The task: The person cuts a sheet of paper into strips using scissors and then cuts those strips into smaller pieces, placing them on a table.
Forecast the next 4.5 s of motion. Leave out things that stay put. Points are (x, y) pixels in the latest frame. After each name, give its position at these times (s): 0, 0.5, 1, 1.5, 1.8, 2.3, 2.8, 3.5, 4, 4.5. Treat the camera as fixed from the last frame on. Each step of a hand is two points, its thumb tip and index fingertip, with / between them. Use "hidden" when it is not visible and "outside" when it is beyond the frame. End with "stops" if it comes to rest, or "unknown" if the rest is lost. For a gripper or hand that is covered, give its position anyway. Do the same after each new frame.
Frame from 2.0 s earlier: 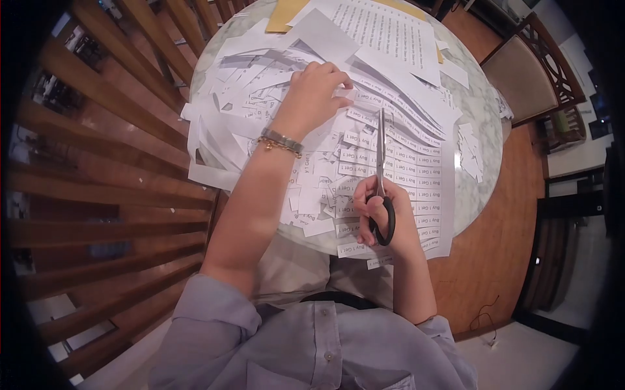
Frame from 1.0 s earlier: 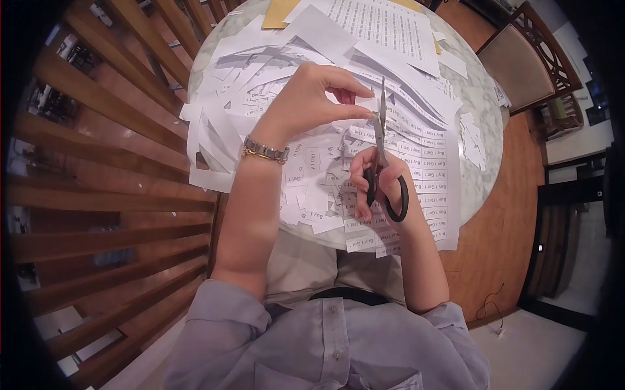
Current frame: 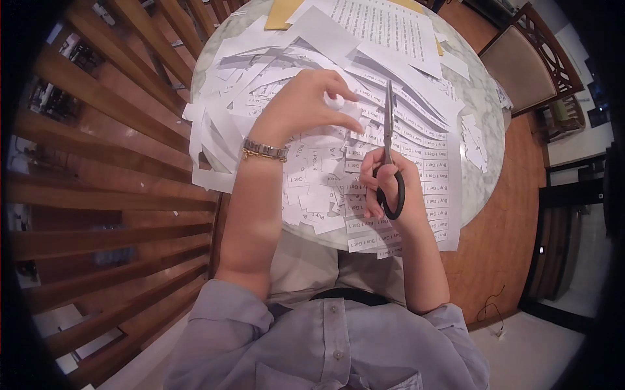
black-handled scissors: (388, 152) (402, 157) (387, 145) (378, 117) (380, 112) (379, 112) (381, 113) (380, 119) (374, 121) (378, 102)
left hand: (357, 117)/(357, 98) (353, 73)/(354, 69) (354, 66)/(362, 61) (361, 67)/(369, 64) (365, 71)/(373, 67) (366, 72)/(372, 69) unknown
right hand: (375, 158)/(367, 170) (387, 162)/(380, 172) (401, 143)/(363, 165) (396, 107)/(355, 136) (397, 101)/(356, 130) (393, 100)/(356, 130) (383, 103)/(359, 130) (373, 110)/(357, 135) (392, 105)/(354, 142) (401, 88)/(351, 119)

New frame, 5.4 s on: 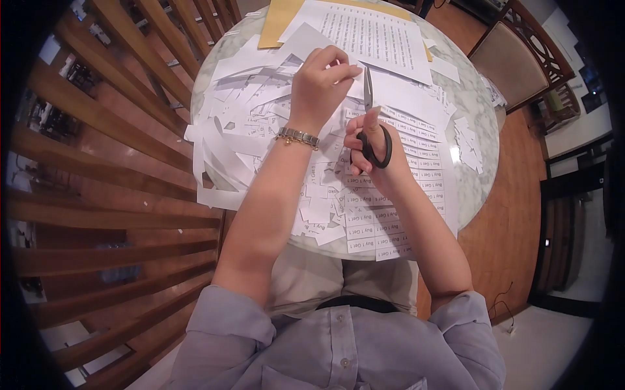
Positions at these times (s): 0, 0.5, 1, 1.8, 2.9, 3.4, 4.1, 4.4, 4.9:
black-handled scissors: (369, 115) (456, 244) (381, 313) (378, 301) (379, 298) (377, 295) (380, 304) (381, 308) (377, 297)
printed paper sheet slit into strips: (404, 165) (401, 193) (397, 197) (397, 207) (396, 210) (396, 212) (395, 213) (395, 214) (396, 220)
left hand: (350, 75)/(359, 70) (359, 160)/(365, 137) (350, 267)/(357, 256) (352, 276)/(360, 275) (350, 275)/(356, 276) (351, 273)/(352, 274) (347, 266)/(350, 257) (343, 263)/(350, 264) (342, 258)/(351, 257)
right hand: (378, 102)/(351, 133) (495, 268)/(426, 259) (387, 340)/(367, 323) (385, 324)/(363, 308) (392, 322)/(364, 307) (382, 316)/(364, 306) (397, 329)/(364, 314) (396, 336)/(367, 319) (389, 322)/(362, 308)

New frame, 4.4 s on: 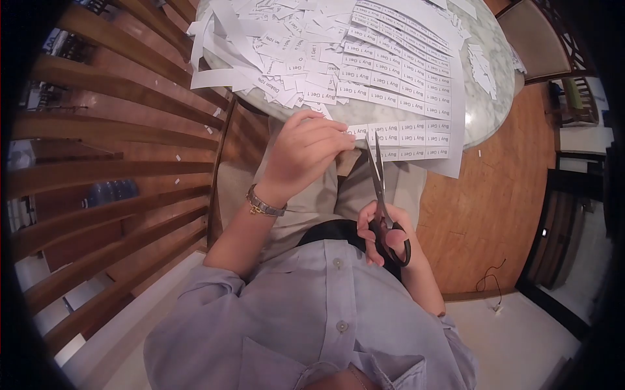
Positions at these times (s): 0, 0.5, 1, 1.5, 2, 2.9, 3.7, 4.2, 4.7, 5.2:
black-handled scissors: (381, 202) (377, 185) (370, 166) (369, 165) (371, 165) (370, 167) (388, 179) (391, 181) (400, 198) (389, 187)
small printed paper label: hidden hidden hidden hidden hidden (351, 118) (366, 114) (330, 100) hidden hidden
left hand: (340, 144)/(347, 143) (339, 133)/(350, 130) (334, 133)/(343, 131) (335, 138)/(342, 134) (335, 139)/(342, 135) (332, 133)/(337, 130) (363, 123)/(372, 113) (336, 98)/(340, 81) (359, 150)/(364, 140) (346, 144)/(361, 133)
right hand: (400, 237)/(362, 221) (391, 214)/(358, 204) (380, 193)/(352, 187) (380, 191)/(352, 185) (381, 191)/(353, 187) (359, 187)/(353, 187) (396, 206)/(368, 196) (396, 206)/(372, 198) (416, 232)/(382, 219) (410, 223)/(371, 209)

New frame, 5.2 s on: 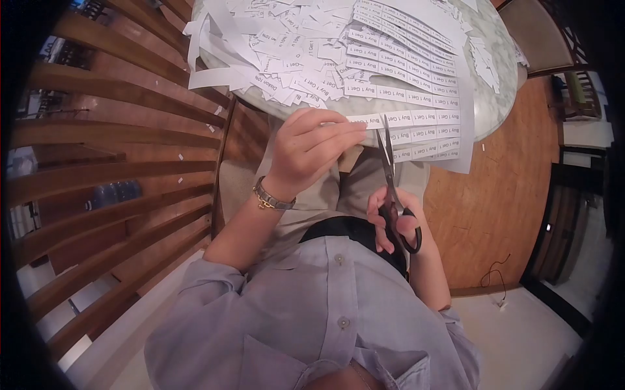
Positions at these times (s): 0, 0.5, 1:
black-handled scissors: (391, 185) (387, 176) (384, 167)

